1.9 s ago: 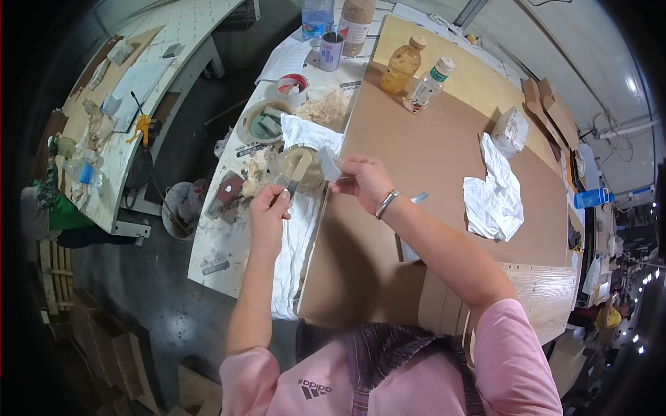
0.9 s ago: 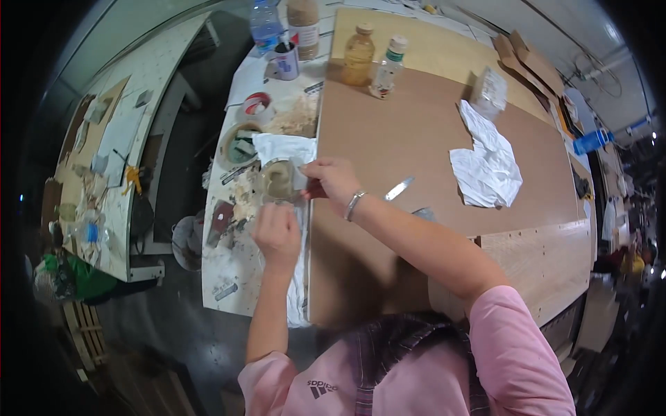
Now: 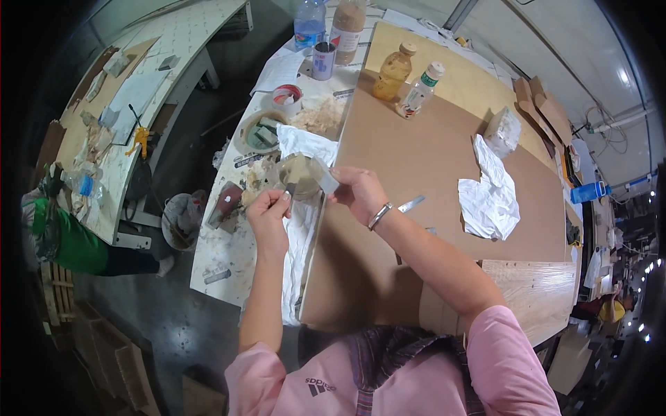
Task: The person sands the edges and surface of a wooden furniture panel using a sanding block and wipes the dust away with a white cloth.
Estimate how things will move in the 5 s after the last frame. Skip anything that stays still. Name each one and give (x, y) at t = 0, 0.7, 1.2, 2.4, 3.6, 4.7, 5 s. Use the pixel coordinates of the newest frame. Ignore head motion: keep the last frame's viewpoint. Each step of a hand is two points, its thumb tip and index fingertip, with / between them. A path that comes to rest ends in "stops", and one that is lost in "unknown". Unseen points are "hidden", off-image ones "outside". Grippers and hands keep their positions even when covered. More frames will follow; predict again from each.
small gray sanding block: (324, 177) (329, 166) (325, 166) (321, 179) (317, 175) (349, 160) (350, 165)
left hand: (292, 197)/(293, 198) (286, 176)/(283, 179) (292, 196)/(293, 199) (288, 186)/(288, 191) (294, 191)/(295, 195) (295, 182)/(292, 184) (297, 183)/(289, 188)
right hand: (335, 171)/(326, 176) (339, 173)/(340, 164) (336, 163)/(330, 166) (334, 172)/(328, 178) (334, 171)/(329, 176) (364, 156)/(355, 161) (366, 163)/(357, 167)

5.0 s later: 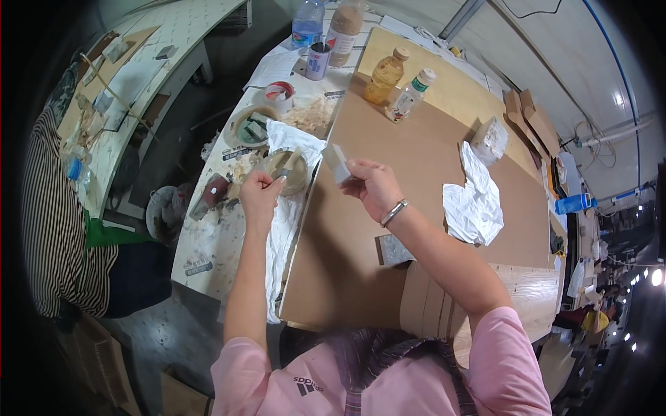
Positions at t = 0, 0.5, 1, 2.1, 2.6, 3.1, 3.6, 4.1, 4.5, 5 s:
small gray sanding block: (336, 163) (330, 172) (296, 194) (438, 287) (446, 291) (446, 240) (445, 268) (430, 340) (515, 254) (530, 256)
white wiping cloth: (473, 203) (473, 203) (473, 203) (508, 236) (498, 253) (501, 252) (504, 255) (509, 257) (506, 292) (509, 289)
left hand: (283, 179)/(275, 183) (272, 188)/(272, 186) (291, 204)/(301, 184) (424, 294)/(441, 277) (435, 290)/(454, 277) (436, 254)/(451, 235) (431, 287)/(442, 264) (422, 337)/(436, 317) (511, 266)/(518, 243) (491, 279)/(504, 256)
right hand: (352, 161)/(343, 165) (348, 169)/(337, 174) (380, 193)/(379, 191) (526, 260)/(531, 250) (503, 270)/(507, 263) (502, 271)/(505, 264) (503, 270)/(505, 265) (501, 268)/(505, 266) (510, 277)/(508, 259) (529, 270)/(525, 256)

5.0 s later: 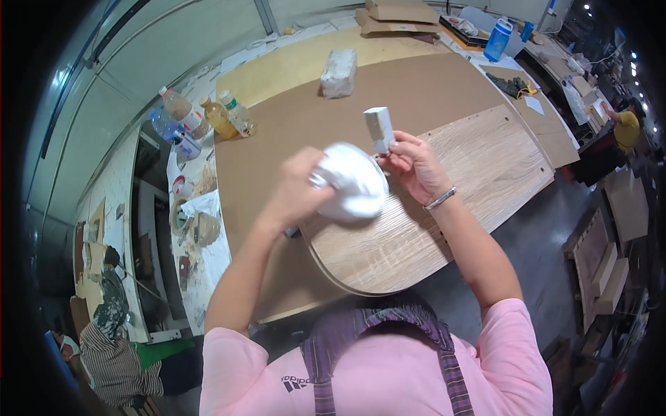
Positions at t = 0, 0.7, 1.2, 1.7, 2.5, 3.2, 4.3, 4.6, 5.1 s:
small gray sanding block: (380, 130) (389, 142) (354, 160) (319, 178) (362, 159) (445, 123) (505, 103) (523, 120) (523, 122)
white wiping cloth: (350, 183) (299, 208) (263, 228) (268, 240) (268, 237) (265, 208) (300, 203) (375, 159) (468, 114)
left hand: (333, 188)/(329, 160) (293, 231)/(306, 217) (259, 246)/(259, 230) (261, 257)/(258, 243) (259, 254)/(257, 240) (274, 220)/(275, 197) (345, 206)/(347, 185) (429, 156)/(426, 139) (493, 114)/(489, 112)
right hand: (390, 142)/(381, 134) (393, 155)/(388, 144) (360, 167)/(358, 158) (322, 187)/(324, 176) (358, 170)/(365, 163) (449, 129)/(453, 123) (507, 107)/(507, 104) (526, 120)/(523, 119) (525, 123)/(523, 123)

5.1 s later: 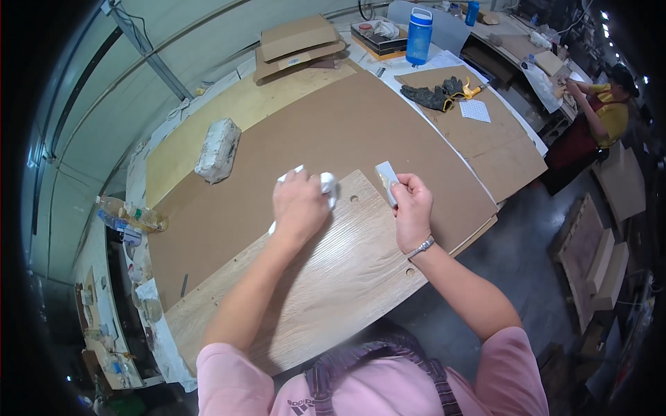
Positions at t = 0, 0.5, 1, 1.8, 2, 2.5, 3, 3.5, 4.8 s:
small gray sanding block: (388, 182) (385, 179) (388, 178) (387, 179) (382, 180) (394, 175) (396, 173) (404, 169) (376, 164)
white wiping cloth: (310, 190) (220, 243) (285, 222) (301, 198) (305, 187) (229, 219) (169, 289) (144, 313) (185, 272)
left hand: (333, 188)/(331, 183) (223, 228)/(220, 221) (299, 229)/(288, 206) (332, 182)/(323, 178) (336, 173)/(330, 171) (257, 228)/(252, 203) (190, 292)/(185, 280) (162, 309)/(160, 303) (206, 274)/(205, 270)
right hand: (390, 184)/(390, 181) (392, 180)/(387, 179) (395, 178)/(391, 178) (391, 180)/(389, 178) (387, 179)/(384, 177) (398, 175)/(393, 174) (402, 171)/(398, 172) (411, 166)/(406, 169) (385, 165)/(379, 155)

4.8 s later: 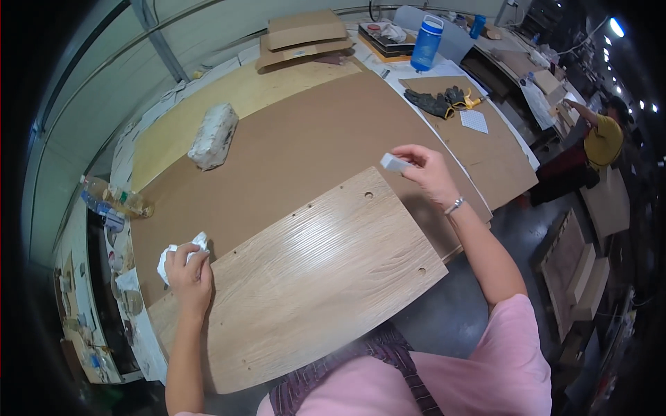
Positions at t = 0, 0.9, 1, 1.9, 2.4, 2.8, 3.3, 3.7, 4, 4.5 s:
small gray sanding block: (394, 163) (411, 185) (400, 175) (458, 267) (453, 279) (443, 285) (318, 363) (253, 389) (208, 389) (169, 357)
white wiping cloth: (182, 257) (181, 257) (183, 256) (186, 255) (186, 254) (184, 256) (184, 257) (154, 276) (154, 272) (150, 271)
left hand: (204, 261)/(204, 256) (200, 261)/(202, 254) (202, 261)/(203, 254) (199, 259)/(200, 253) (197, 255)/(198, 249) (198, 256)/(198, 250) (191, 260)/(192, 253) (177, 264)/(179, 258) (179, 264)/(182, 259) (162, 264)/(166, 257)
right hand: (404, 165)/(398, 155) (413, 193)/(404, 179) (407, 185)/(397, 169) (459, 275)/(451, 257) (445, 290)/(452, 273) (438, 293)/(448, 274) (327, 365)/(319, 356) (263, 392)/(249, 385) (221, 395)/(205, 387) (182, 365)/(164, 353)

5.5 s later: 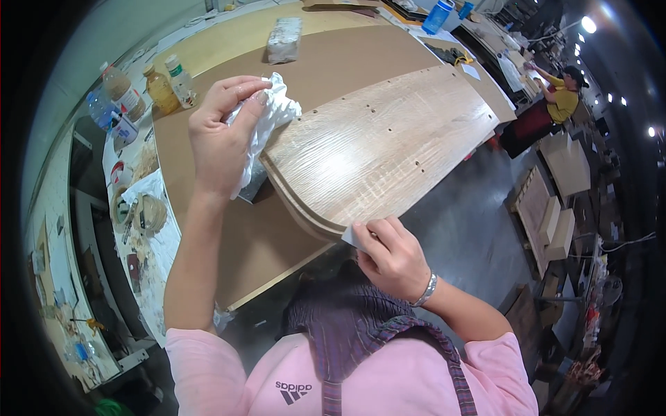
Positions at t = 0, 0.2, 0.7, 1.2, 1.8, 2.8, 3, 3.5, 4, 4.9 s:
small gray sanding block: (353, 236) (394, 236) (445, 121) (427, 118) (427, 120) (423, 116) (418, 115) (466, 110) (468, 94) (355, 73)
white wiping cloth: (265, 123) (290, 128) (342, 151) (407, 212) (383, 168) (254, 127) (311, 90) (426, 62) (436, 88) (482, 107)
left hand: (258, 98)/(266, 86) (270, 94)/(284, 84) (325, 175)/(330, 138) (415, 231)/(422, 209) (381, 177)/(383, 155) (294, 117)/(288, 111) (345, 93)/(343, 87) (442, 72)/(446, 65) (443, 102)/(434, 83) (362, 88)/(357, 89)
right hand: (369, 247)/(360, 223) (408, 247)/(402, 224) (449, 121)/(444, 107) (432, 114)/(417, 106) (432, 115)/(417, 106) (428, 117)/(416, 108) (428, 120)/(415, 110) (470, 117)/(463, 102) (475, 100)/(463, 86) (485, 124)/(492, 117)

